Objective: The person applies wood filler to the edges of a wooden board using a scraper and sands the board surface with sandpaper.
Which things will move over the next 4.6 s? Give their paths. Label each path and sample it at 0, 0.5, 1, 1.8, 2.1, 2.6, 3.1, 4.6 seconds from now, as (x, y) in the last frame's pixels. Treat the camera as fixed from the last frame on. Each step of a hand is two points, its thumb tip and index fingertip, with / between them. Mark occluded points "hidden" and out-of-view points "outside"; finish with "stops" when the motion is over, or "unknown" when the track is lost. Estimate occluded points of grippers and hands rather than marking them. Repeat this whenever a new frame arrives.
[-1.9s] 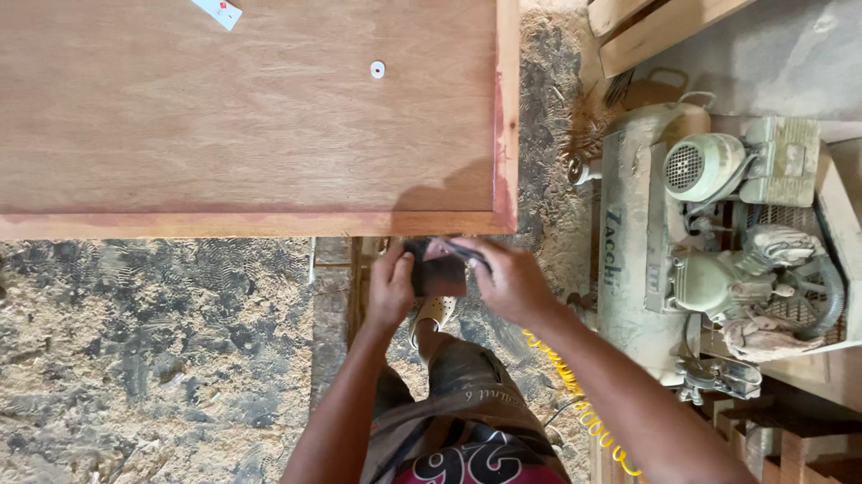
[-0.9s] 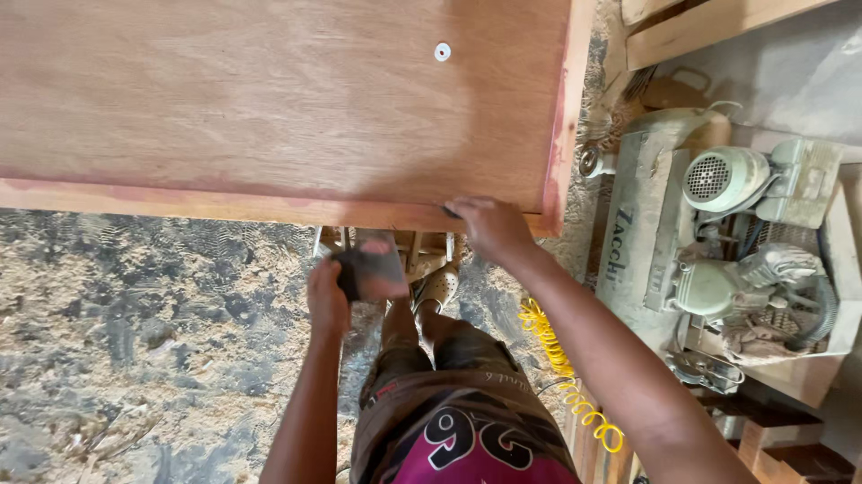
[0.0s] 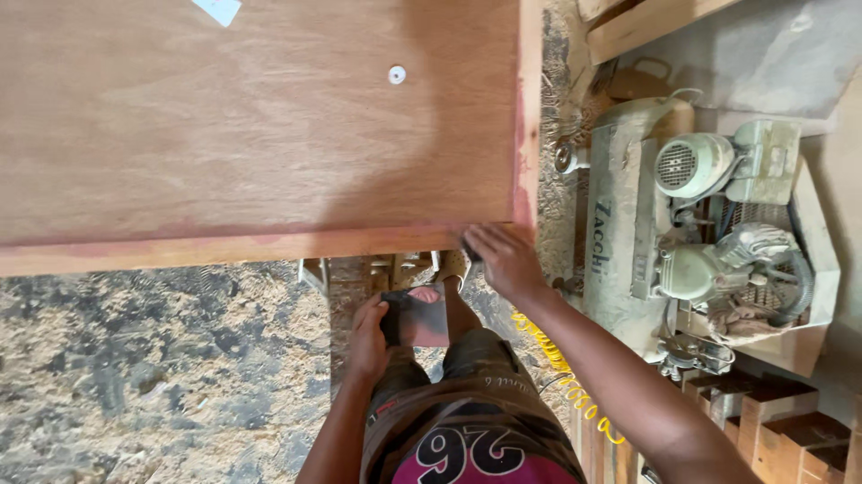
metal scraper with black grip: (414, 317) (429, 295) (417, 269) (435, 292) (443, 297) (399, 254) (395, 288) (396, 299)
metal scraper with black grip: (470, 246) (490, 281) (487, 303) (491, 258) (474, 283) (501, 225) (489, 244) (490, 218)
left hand: (382, 305)/(388, 294) (404, 271)/(407, 262) (390, 252)/(396, 247) (412, 268)/(411, 261) (427, 261)/(429, 261) (369, 242)/(377, 237) (364, 278)/(371, 274) (365, 290)/(368, 284)
right hand: (491, 252)/(469, 232) (515, 278)/(475, 270) (510, 287)/(476, 292) (506, 262)/(477, 251) (503, 282)/(464, 281) (514, 232)/(491, 222) (510, 239)/(485, 225) (500, 231)/(481, 219)

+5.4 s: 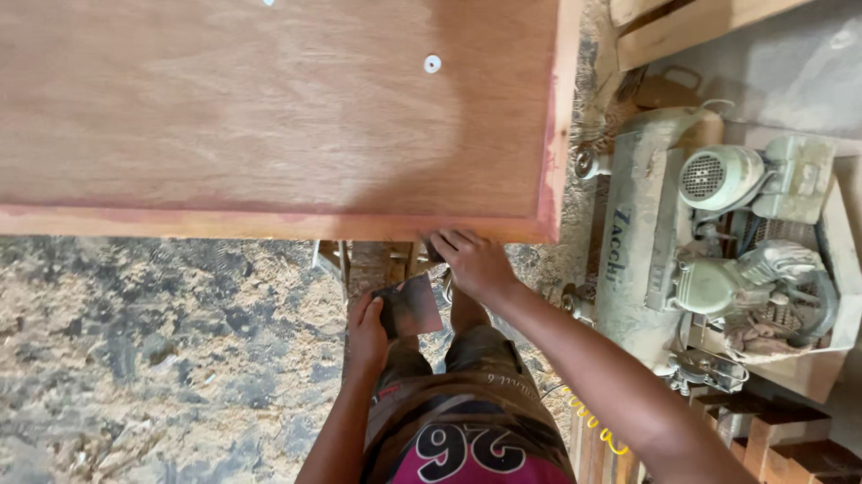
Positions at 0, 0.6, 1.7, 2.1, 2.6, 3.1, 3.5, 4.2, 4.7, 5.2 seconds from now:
metal scraper with black grip: (407, 308) (400, 314) (405, 275) (502, 269) (600, 278) (618, 294) (630, 327) (620, 384) (537, 376) (379, 249)
metal scraper with black grip: (432, 247) (399, 248) (481, 245) (622, 305) (657, 317) (747, 301) (728, 311) (727, 338) (610, 357) (476, 343)
left hand: (376, 301)/(376, 292) (368, 307)/(377, 299) (376, 280)/(373, 263) (466, 274)/(473, 252) (568, 272)/(577, 252) (594, 285)/(607, 264) (622, 314)/(637, 288) (621, 357)/(626, 334) (541, 339)/(547, 323) (354, 241)/(366, 226)
right hand: (463, 246)/(437, 223) (423, 247)/(402, 223) (477, 263)/(470, 252) (619, 324)/(631, 288) (644, 336)/(652, 305) (761, 299)/(757, 285) (738, 316)/(730, 306) (732, 342)/(720, 327) (610, 359)/(603, 353) (483, 351)/(477, 331)

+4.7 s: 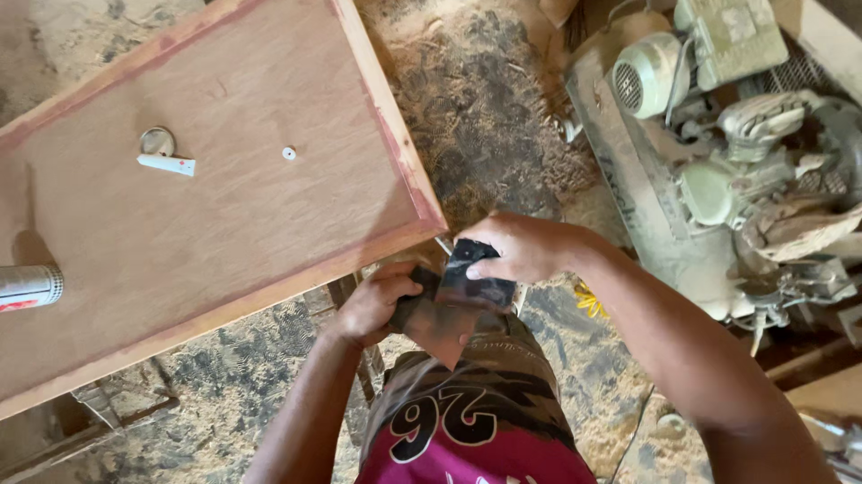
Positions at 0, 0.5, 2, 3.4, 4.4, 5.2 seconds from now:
metal scraper with black grip: (431, 317) (320, 271) (323, 311) (310, 335) (301, 340) (295, 346)
metal scraper with black grip: (478, 277) (436, 311) (421, 247) (415, 256) (412, 256) (429, 244)
left hand: (414, 287)/(430, 271) (296, 274)/(301, 261) (300, 312)/(306, 302) (287, 337)/(294, 318) (278, 343)/(283, 324) (272, 350)/(277, 333)
right hand: (473, 279)/(474, 276) (440, 316)/(439, 302) (428, 258)/(422, 245) (413, 264)/(411, 254) (407, 268)/(409, 255) (435, 252)/(432, 241)

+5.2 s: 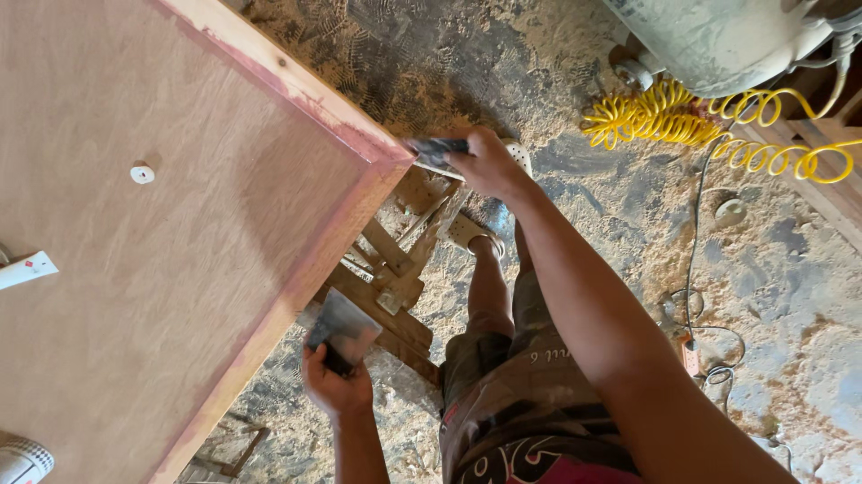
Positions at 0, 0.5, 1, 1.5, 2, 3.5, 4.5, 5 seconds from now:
metal scraper with black grip: (342, 332) (345, 329) (357, 314) (429, 282) (406, 392) outside outside outside
metal scraper with black grip: (436, 153) (432, 186) (441, 152) (474, 325) (458, 427) outside outside outside
left hand: (319, 348)/(316, 328) (322, 347)/(315, 328) (342, 337)/(332, 322) (411, 304)/(403, 291) (395, 418)/(385, 403) outside outside outside
right hand: (448, 160)/(438, 147) (431, 195)/(432, 195) (446, 166)/(453, 157) (473, 327)/(434, 316) (474, 416)/(429, 430) outside outside outside

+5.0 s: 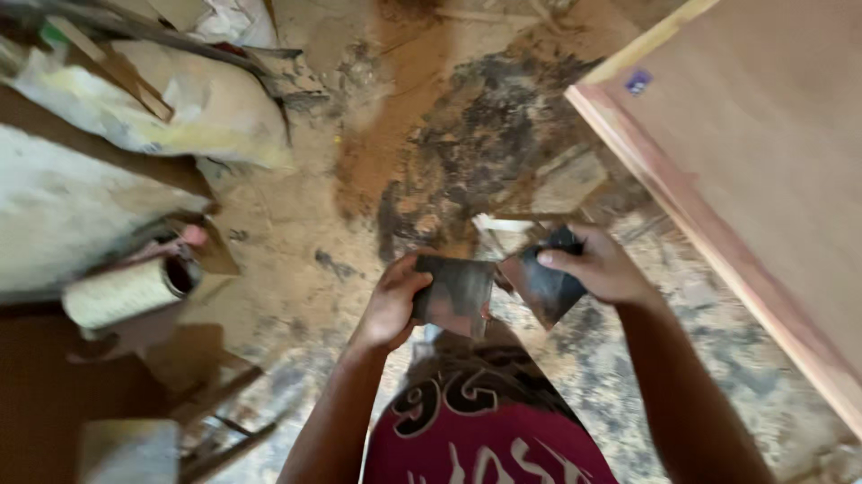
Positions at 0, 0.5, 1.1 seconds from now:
metal scraper with black grip: (451, 294) (434, 233) (692, 311)
metal scraper with black grip: (544, 276) (500, 249) (697, 370)
left hand: (428, 279)/(442, 269) (418, 217)/(429, 207) (716, 285)/(719, 289)
right hand: (544, 264)/(541, 258) (493, 241)/(503, 235) (716, 366)/(710, 368)

